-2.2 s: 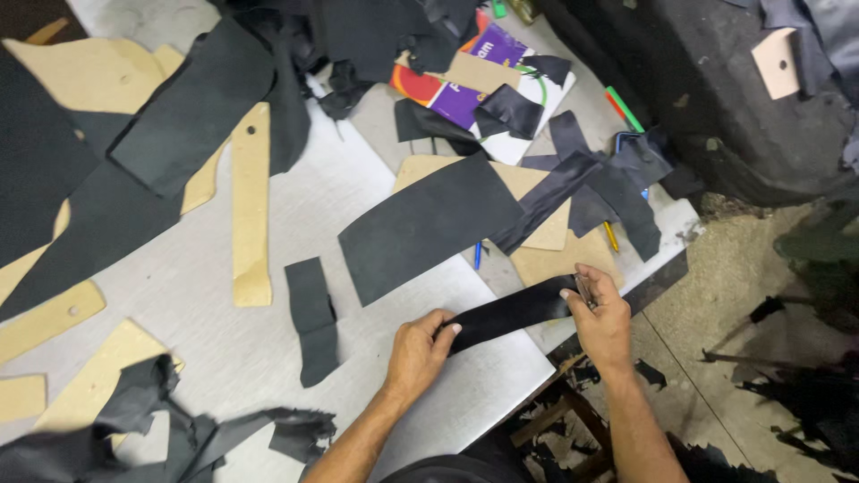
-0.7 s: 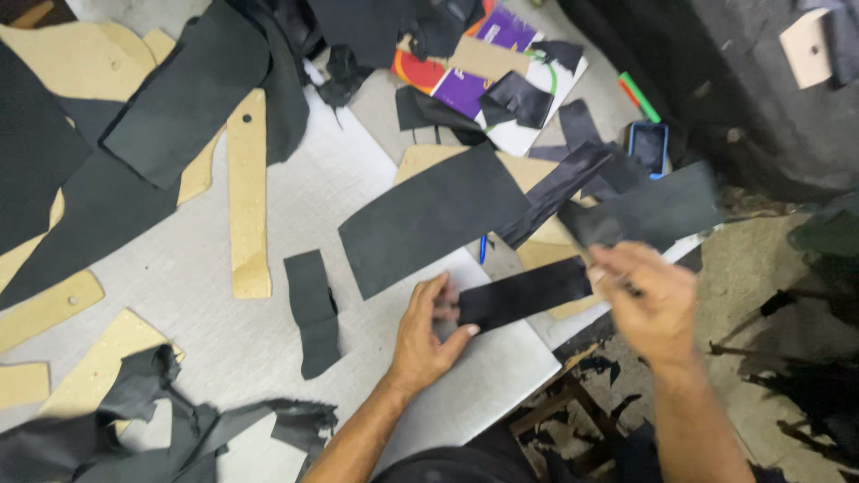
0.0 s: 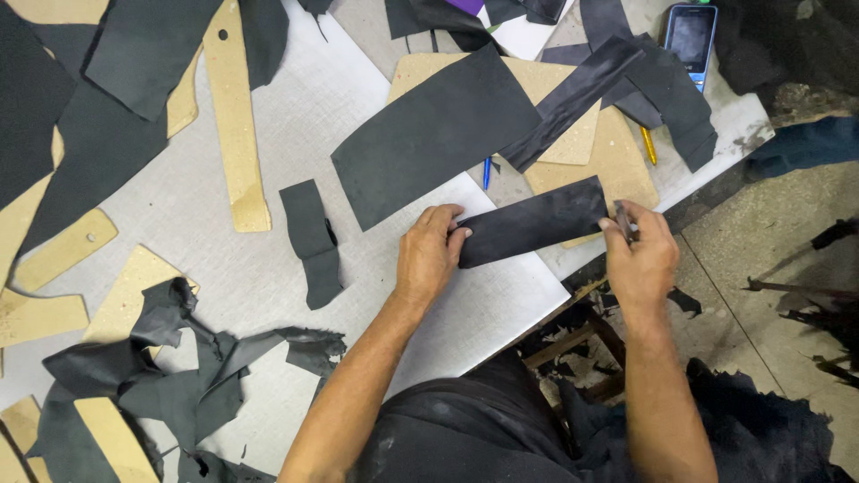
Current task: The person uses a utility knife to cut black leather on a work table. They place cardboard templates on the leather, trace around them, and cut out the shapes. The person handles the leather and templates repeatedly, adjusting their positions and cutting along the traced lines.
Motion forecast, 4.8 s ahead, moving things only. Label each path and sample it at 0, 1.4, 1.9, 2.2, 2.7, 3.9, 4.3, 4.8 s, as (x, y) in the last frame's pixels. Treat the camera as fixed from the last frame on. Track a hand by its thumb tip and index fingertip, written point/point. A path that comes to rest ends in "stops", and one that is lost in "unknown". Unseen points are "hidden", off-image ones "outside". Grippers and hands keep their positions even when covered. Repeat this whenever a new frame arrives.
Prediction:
utility knife: (624, 221) (332, 352) (471, 347) (527, 296) (507, 256) (535, 224) (440, 279) (406, 239)
wide glossy black leather strip: (530, 223) hidden (615, 134) stops
short cardboard strip template: (118, 440) outside outside stops
large black leather piece with holes: (154, 382) (54, 481) (123, 415) (154, 398) (98, 441) (133, 431) (130, 450) (146, 425)
long narrow black leather strip: hidden (289, 373) (395, 331) (431, 296) (417, 283) (443, 251) (417, 292) (414, 287)
left hand: (470, 233)/(461, 209) outside outside (304, 444)/(296, 414) (215, 382)/(213, 378) (289, 388)/(271, 388) (415, 363)/(394, 321) (442, 360)/(409, 306)
right hand: (606, 226)/(624, 207) (334, 373)/(346, 358) (479, 369)/(491, 368) (530, 319)/(536, 287) (502, 257)/(498, 244) (531, 231)/(545, 227) (429, 270)/(431, 261) (409, 245)/(404, 238)

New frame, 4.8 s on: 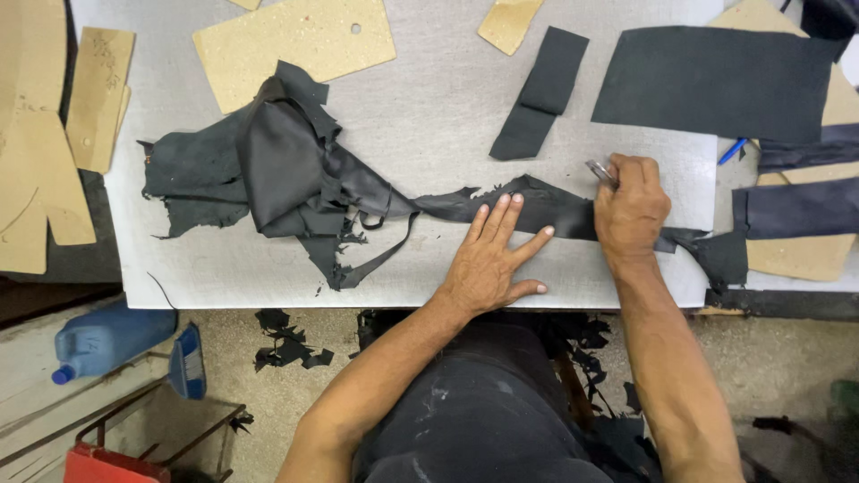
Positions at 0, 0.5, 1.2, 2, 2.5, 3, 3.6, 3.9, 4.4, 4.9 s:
utility knife: (601, 173) (621, 154) (605, 187) (685, 232) (724, 252) (688, 216) (556, 197) (620, 215) (510, 240) (483, 273)
long narrow black leather strip: (574, 217) (585, 219) (576, 218) (609, 227) (639, 250) (628, 224) (622, 214) (589, 221) (593, 232) (586, 242)
left hand: (551, 293)/(553, 231) (553, 293)/(555, 230) (556, 296)/(558, 233) (581, 302)/(578, 228) (608, 338)/(616, 255) (604, 310)/(609, 224) (493, 196)/(479, 178) (479, 206)/(465, 189) (469, 211)/(470, 186) (472, 210)/(468, 190)
right hand: (598, 179)/(601, 170) (621, 158)/(623, 150) (591, 187)/(598, 176) (667, 233)/(695, 229) (703, 259)/(717, 261) (676, 224)/(698, 208) (540, 203)/(519, 183) (630, 215)/(615, 205) (508, 258)/(512, 238) (486, 286)/(488, 263)

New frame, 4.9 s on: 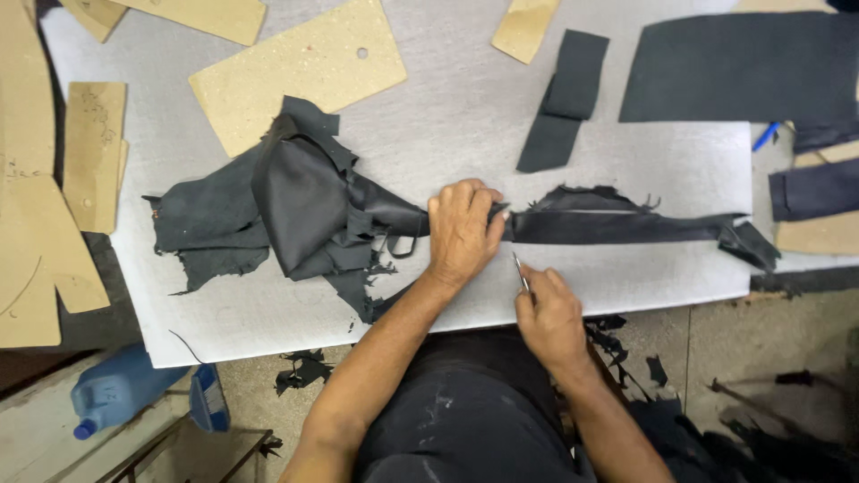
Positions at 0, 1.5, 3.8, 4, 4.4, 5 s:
utility knife: (521, 274) (702, 305) (606, 240) (437, 273) (416, 275) (386, 278)
large black leather piece with holes: (295, 201) (295, 201) (288, 216) (277, 222) (174, 293) (309, 161)
left hand: (504, 213)/(499, 193) (776, 116)/(780, 48) (134, 282)/(99, 282) (136, 280)/(110, 284) outside outside
right hand: (526, 286)/(524, 262) (716, 313)/(706, 292) (589, 253)/(616, 270) (422, 269)/(429, 258) (159, 279)/(123, 266) (509, 188)/(493, 175)

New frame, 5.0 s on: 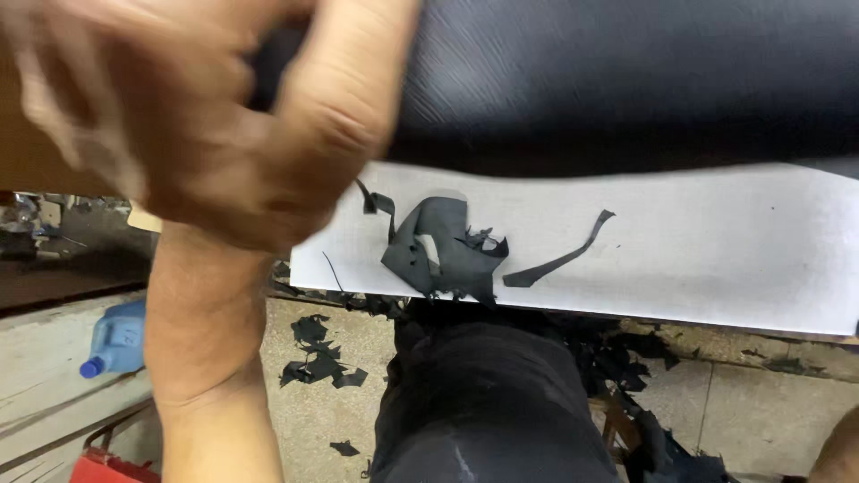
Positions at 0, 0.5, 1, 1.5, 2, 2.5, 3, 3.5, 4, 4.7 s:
utility knife: (605, 223) (581, 218) (663, 177) (649, 257) (663, 319) (684, 240) (684, 192) (557, 278) (747, 157) (795, 47)
large black leather piece with holes: (604, 87) (566, 99) (566, 99) (566, 99) (566, 99) (576, 109) (583, 120) (547, 131) (541, 127) (539, 112)
ragged black leather scrap: (446, 252) (430, 215) (506, 202) (510, 208) (541, 294) hidden hidden hidden hidden hidden
left hand: (344, 42)/(383, 16) (365, 172)/(355, 156) (412, 225)/(413, 218) (408, 215)/(386, 199) (458, 292)/(450, 289) (366, 104)/(335, 98) (358, 93)/(370, 83) (304, 177)/(295, 161) (500, 208)/(525, 185) (542, 168)/(536, 156)
right hand: (797, 168)/(783, 154) (578, 223)/(575, 201) (648, 181)/(639, 171) (634, 249)/(646, 238) (661, 332)/(664, 330) (663, 237)/(673, 232) (666, 186)/(665, 188) (561, 288)/(560, 282) (719, 173)/(727, 150) (740, 72)/(749, 70)

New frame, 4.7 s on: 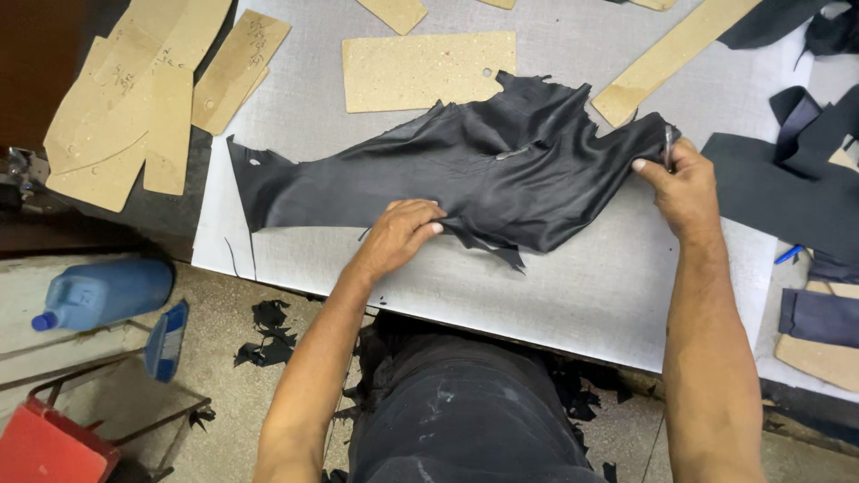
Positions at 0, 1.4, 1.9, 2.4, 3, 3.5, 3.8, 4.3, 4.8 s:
utility knife: (668, 146) (738, 266) (814, 295) stops
large black leather piece with holes: (476, 174) (505, 229) (499, 246) (514, 253) (492, 244) (504, 258) (503, 255) (483, 231) (490, 229)
left hand: (442, 224)/(443, 213) (609, 363)/(650, 320) (622, 294)/(638, 241) (657, 373)/(686, 329) (607, 235)/(623, 189) (592, 194)/(598, 186) (593, 198)/(608, 175) (339, 197)/(316, 172) (266, 196)/(238, 178)
right hand: (641, 162)/(650, 161) (716, 267)/(744, 268) (699, 256)/(720, 246) (690, 252)/(695, 247) (594, 264)/(638, 226) (600, 253)/(652, 220) (602, 253)/(651, 219) (603, 226)/(649, 191) (538, 247)/(585, 209)

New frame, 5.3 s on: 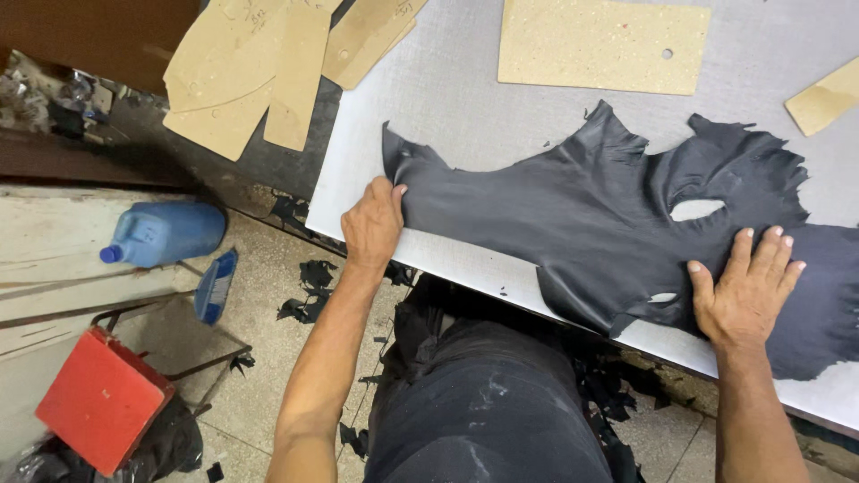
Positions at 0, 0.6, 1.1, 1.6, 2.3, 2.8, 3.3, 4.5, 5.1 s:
large black leather piece with holes: (617, 228) (632, 216) stops
long cardboard strip template with a hole: (824, 98) (824, 98) (824, 98) (824, 98) (824, 98) (824, 98) hidden (523, 215) (522, 215)
left hand: (406, 187)/(389, 194) (545, 275)/(571, 258) (590, 320)/(598, 305) (558, 330)/(572, 309) (572, 298)/(600, 276) (592, 336)/(617, 312) (503, 315)/(507, 301) (411, 228)/(413, 207) (412, 224)/(410, 210)
right hand: (690, 263)/(750, 233) (704, 268)/(763, 242) (708, 267)/(762, 244) (692, 252)/(749, 220) (725, 263)/(787, 235) (783, 177)/(814, 167) unknown

